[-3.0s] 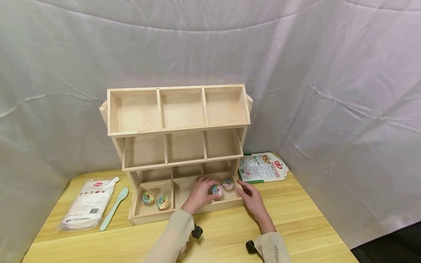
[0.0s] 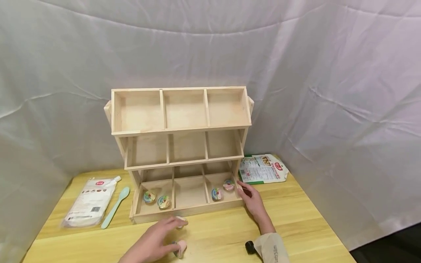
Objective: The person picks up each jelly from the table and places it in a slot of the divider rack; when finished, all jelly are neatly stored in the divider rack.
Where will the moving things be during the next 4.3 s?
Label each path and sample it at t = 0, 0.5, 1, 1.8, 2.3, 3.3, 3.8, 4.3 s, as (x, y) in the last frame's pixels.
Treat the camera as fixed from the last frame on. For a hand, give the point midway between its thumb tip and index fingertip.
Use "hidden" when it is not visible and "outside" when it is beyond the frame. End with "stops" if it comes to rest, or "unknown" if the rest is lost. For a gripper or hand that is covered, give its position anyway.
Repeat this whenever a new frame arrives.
pale pink jelly cup with blue lid: (180, 248) (180, 247) (180, 247) (183, 242) (180, 229) (182, 221) (183, 205) (188, 194)
left hand: (187, 233) (189, 244) (188, 247) (190, 238) (187, 222) (189, 220) (191, 205) (195, 195)

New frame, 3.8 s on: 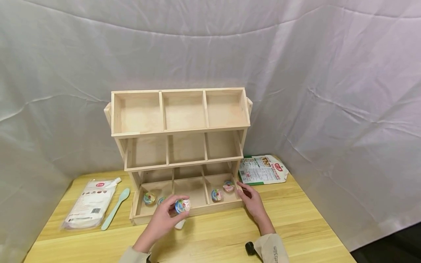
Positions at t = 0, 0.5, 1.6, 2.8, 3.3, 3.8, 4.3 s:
pale pink jelly cup with blue lid: (183, 206) (188, 195) (194, 187) stops
left hand: (191, 206) (195, 196) (201, 186) stops

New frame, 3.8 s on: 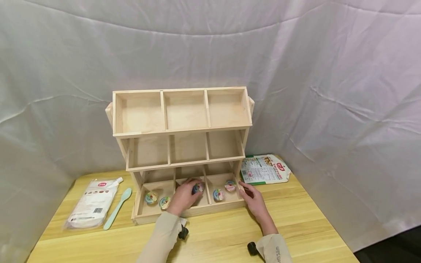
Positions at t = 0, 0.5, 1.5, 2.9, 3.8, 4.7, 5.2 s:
white jelly cup: (183, 222) (183, 222) (183, 222) (194, 232) (196, 238) (196, 231) (194, 221)
left hand: (204, 186) (203, 186) (184, 211) (200, 233) (201, 238) (201, 232) (200, 221)

